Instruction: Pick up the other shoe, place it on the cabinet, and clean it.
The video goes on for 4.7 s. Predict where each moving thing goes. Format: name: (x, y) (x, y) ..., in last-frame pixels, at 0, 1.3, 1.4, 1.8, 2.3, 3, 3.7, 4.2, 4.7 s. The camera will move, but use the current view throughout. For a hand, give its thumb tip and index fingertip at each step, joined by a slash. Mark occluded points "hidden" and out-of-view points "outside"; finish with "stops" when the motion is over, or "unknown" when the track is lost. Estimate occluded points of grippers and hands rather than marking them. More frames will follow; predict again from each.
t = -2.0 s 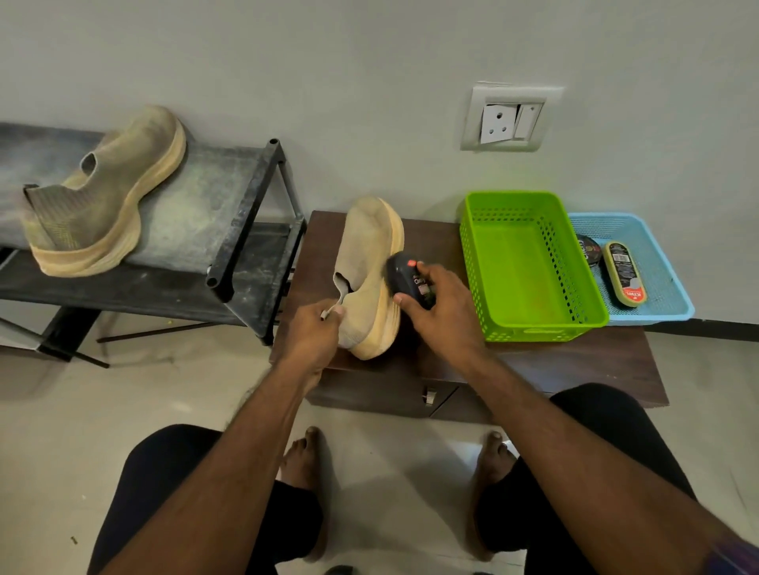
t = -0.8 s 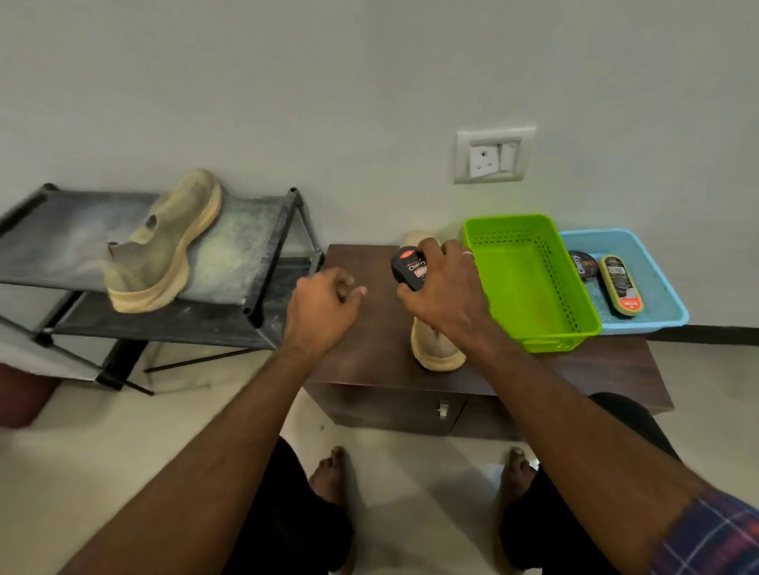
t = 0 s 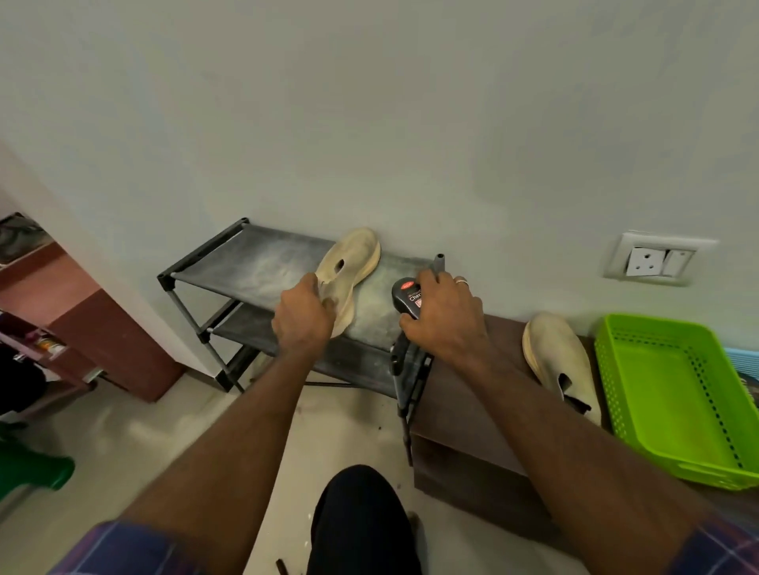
beige slip-on shoe: (346, 275) (492, 366) (492, 366) (468, 367) (474, 362) (473, 365) (478, 367) (484, 383) (469, 388)
black oval shoe brush: (408, 298) (503, 411) (495, 415) (488, 349) (481, 358) (490, 343) (493, 333) (520, 408) (490, 358)
left hand: (333, 297)/(318, 297) (463, 398)/(463, 372) (464, 406)/(443, 371) (459, 408)/(466, 399) (467, 411)/(483, 405) (474, 409)/(493, 399) (467, 407)/(487, 393) (483, 432)/(482, 390) (455, 405)/(453, 400)
right hand: (404, 315)/(422, 280) (491, 431)/(508, 390) (483, 436)/(502, 395) (474, 358)/(496, 334) (470, 369)/(492, 347) (480, 348)/(503, 331) (486, 344)/(503, 327) (509, 418)/(530, 394) (500, 368)/(497, 345)

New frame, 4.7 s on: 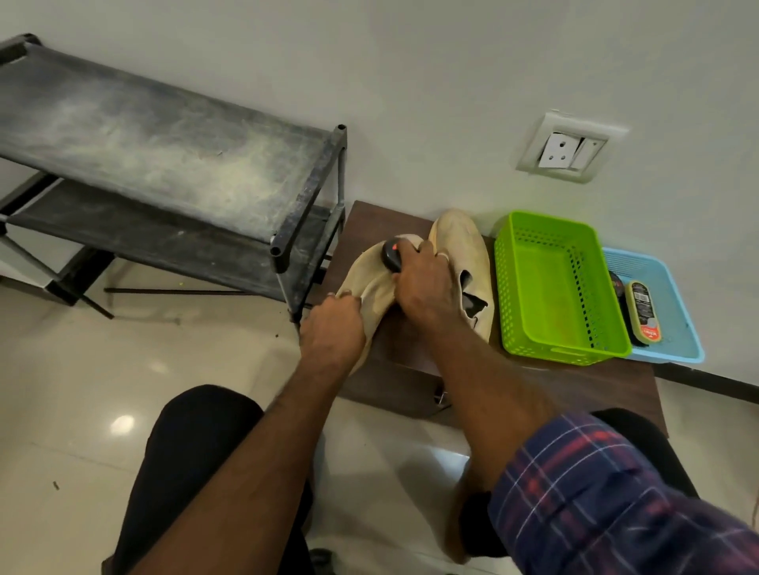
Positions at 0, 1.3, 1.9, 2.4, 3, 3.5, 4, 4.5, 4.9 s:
beige slip-on shoe: (370, 288) (376, 303) (364, 288) (367, 284) (369, 286) (366, 279) (366, 281) (366, 278) (370, 310)
black oval shoe brush: (395, 255) (397, 275) (394, 271) (396, 258) (402, 252) (406, 241) (403, 212) (368, 215) (377, 276)
left hand: (353, 306)/(351, 301) (371, 321)/(349, 308) (390, 347)/(396, 298) (374, 315)/(377, 296) (381, 337)/(369, 302) (373, 329)/(363, 286) (369, 323)/(364, 287) (382, 285)/(367, 291) (355, 354)/(339, 285)
right hand: (404, 267)/(403, 241) (403, 289)/(394, 256) (388, 283)/(395, 252) (404, 273)/(397, 246) (414, 264)/(406, 241) (419, 256)/(417, 229) (408, 226)/(411, 198) (376, 239)/(367, 203) (393, 288)/(366, 260)

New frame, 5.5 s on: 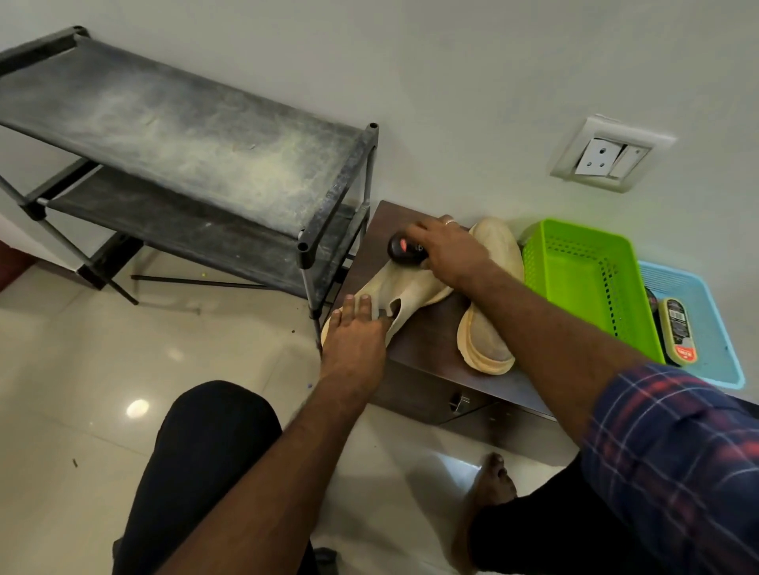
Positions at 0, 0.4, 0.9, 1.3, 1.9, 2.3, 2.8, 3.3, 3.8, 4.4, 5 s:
beige slip-on shoe: (393, 295) (393, 305) (396, 298) (397, 290) (400, 284) (401, 283) (396, 277) (389, 270) (413, 278) (397, 286) (421, 264)
black oval shoe brush: (408, 248) (401, 290) (409, 262) (432, 220) (442, 209) (415, 234) (421, 277) (404, 281) (431, 301) (416, 255) (386, 297)
left hand: (373, 347)/(388, 297) (377, 344)/(364, 286) (376, 339)/(366, 287) (375, 338)/(366, 285) (375, 338)/(368, 285) (390, 342)/(378, 296) (398, 323)/(367, 297) (391, 331)/(361, 289) (397, 322)/(355, 279) (398, 329)/(350, 271) (390, 337)/(358, 284)
right hand: (427, 263)/(406, 232) (420, 299)/(385, 281) (426, 276)/(399, 251) (449, 233)/(430, 208) (454, 226)/(446, 199) (432, 245)/(415, 215) (416, 297)/(433, 258) (405, 302)/(410, 257) (424, 322)/(442, 279) (415, 277)/(425, 231) (387, 313)/(390, 264)

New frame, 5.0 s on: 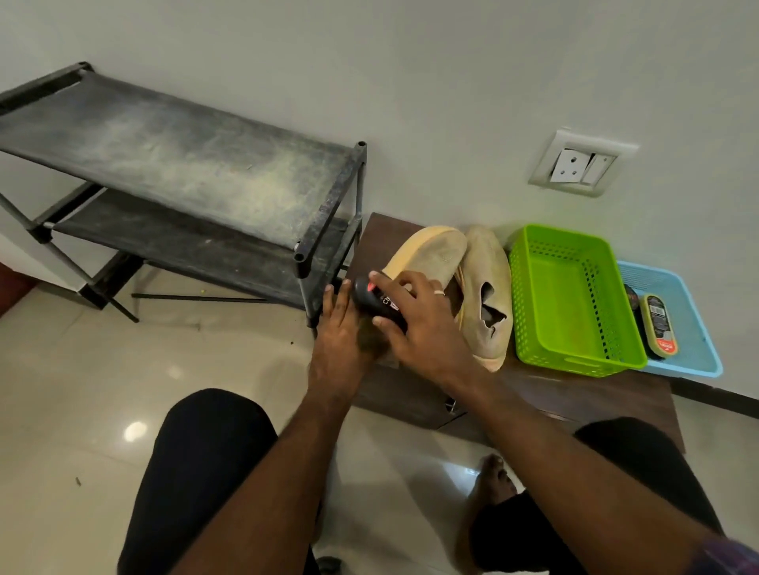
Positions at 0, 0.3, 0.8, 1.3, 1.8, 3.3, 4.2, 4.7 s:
beige slip-on shoe: (410, 270) (407, 290) (390, 295) (408, 277) (408, 275) (398, 273) stops
black oval shoe brush: (378, 301) (448, 218) (416, 238) (387, 322) (375, 321) (396, 285) (412, 303) (388, 289)
left hand: (384, 340)/(352, 291) (391, 343)/(354, 288) (398, 343)/(345, 283) (370, 332)/(344, 282) (363, 323)/(343, 279) (372, 327)/(338, 279) (373, 331)/(338, 281) (372, 335)/(335, 283)
right hand: (379, 316)/(381, 270) (447, 231)/(456, 200) (407, 252)/(430, 216) (381, 343)/(394, 299) (364, 338)/(382, 294) (384, 298)/(403, 260) (399, 287)/(407, 276) (378, 268)/(389, 280)

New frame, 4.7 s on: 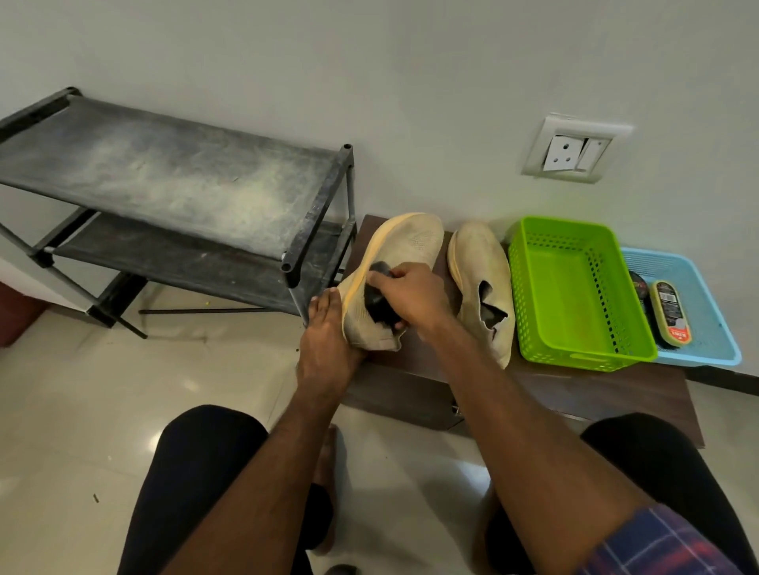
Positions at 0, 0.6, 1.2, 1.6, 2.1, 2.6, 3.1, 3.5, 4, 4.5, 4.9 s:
beige slip-on shoe: (389, 270) (387, 269) (382, 270) (394, 276) (382, 267) (382, 266) (403, 257) (391, 260) (406, 276) (397, 287) (389, 294)
black oval shoe brush: (381, 294) (381, 293) (381, 285) (418, 318) (432, 316) (398, 252) (382, 345) (381, 323) (407, 298) (423, 253) (381, 288)
left hand: (369, 341)/(328, 291) (370, 338)/(331, 290) (379, 339)/(332, 293) (395, 327)/(360, 313) (361, 287)/(365, 309) (362, 296)/(367, 314) (363, 299)/(374, 325) (364, 299)/(383, 311) (364, 300)/(365, 304) (388, 340)/(370, 316) (393, 348)/(363, 299)
right hand: (368, 273)/(382, 285) (368, 272)/(383, 285) (369, 266)/(387, 270) (413, 324)/(432, 291) (412, 315)/(453, 285) (384, 242)/(406, 234) (373, 370)/(386, 317) (370, 348)/(387, 293) (393, 310)/(418, 271) (417, 256)/(438, 238) (389, 294)/(367, 273)

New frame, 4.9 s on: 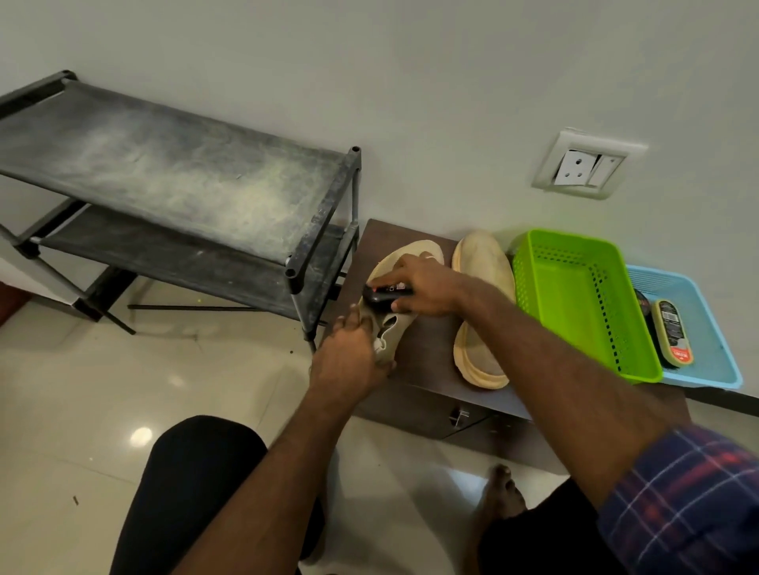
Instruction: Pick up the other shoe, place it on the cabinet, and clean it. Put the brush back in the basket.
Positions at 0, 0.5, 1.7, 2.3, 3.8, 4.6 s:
beige slip-on shoe: (394, 302) (395, 299) (414, 283) (421, 290) stops
black oval shoe brush: (385, 295) (422, 264) (467, 282) (491, 286) (650, 308) hidden
left hand: (396, 358)/(367, 306) (397, 357)/(369, 322) (430, 352)/(427, 319) (448, 320)/(435, 309) (598, 315)/(578, 316) (576, 298)/(561, 304)
right hand: (394, 303)/(371, 279) (430, 270)/(412, 255) (458, 294)/(484, 269) (480, 309)/(513, 276) (628, 335)/(669, 321) (676, 304)/(665, 285)

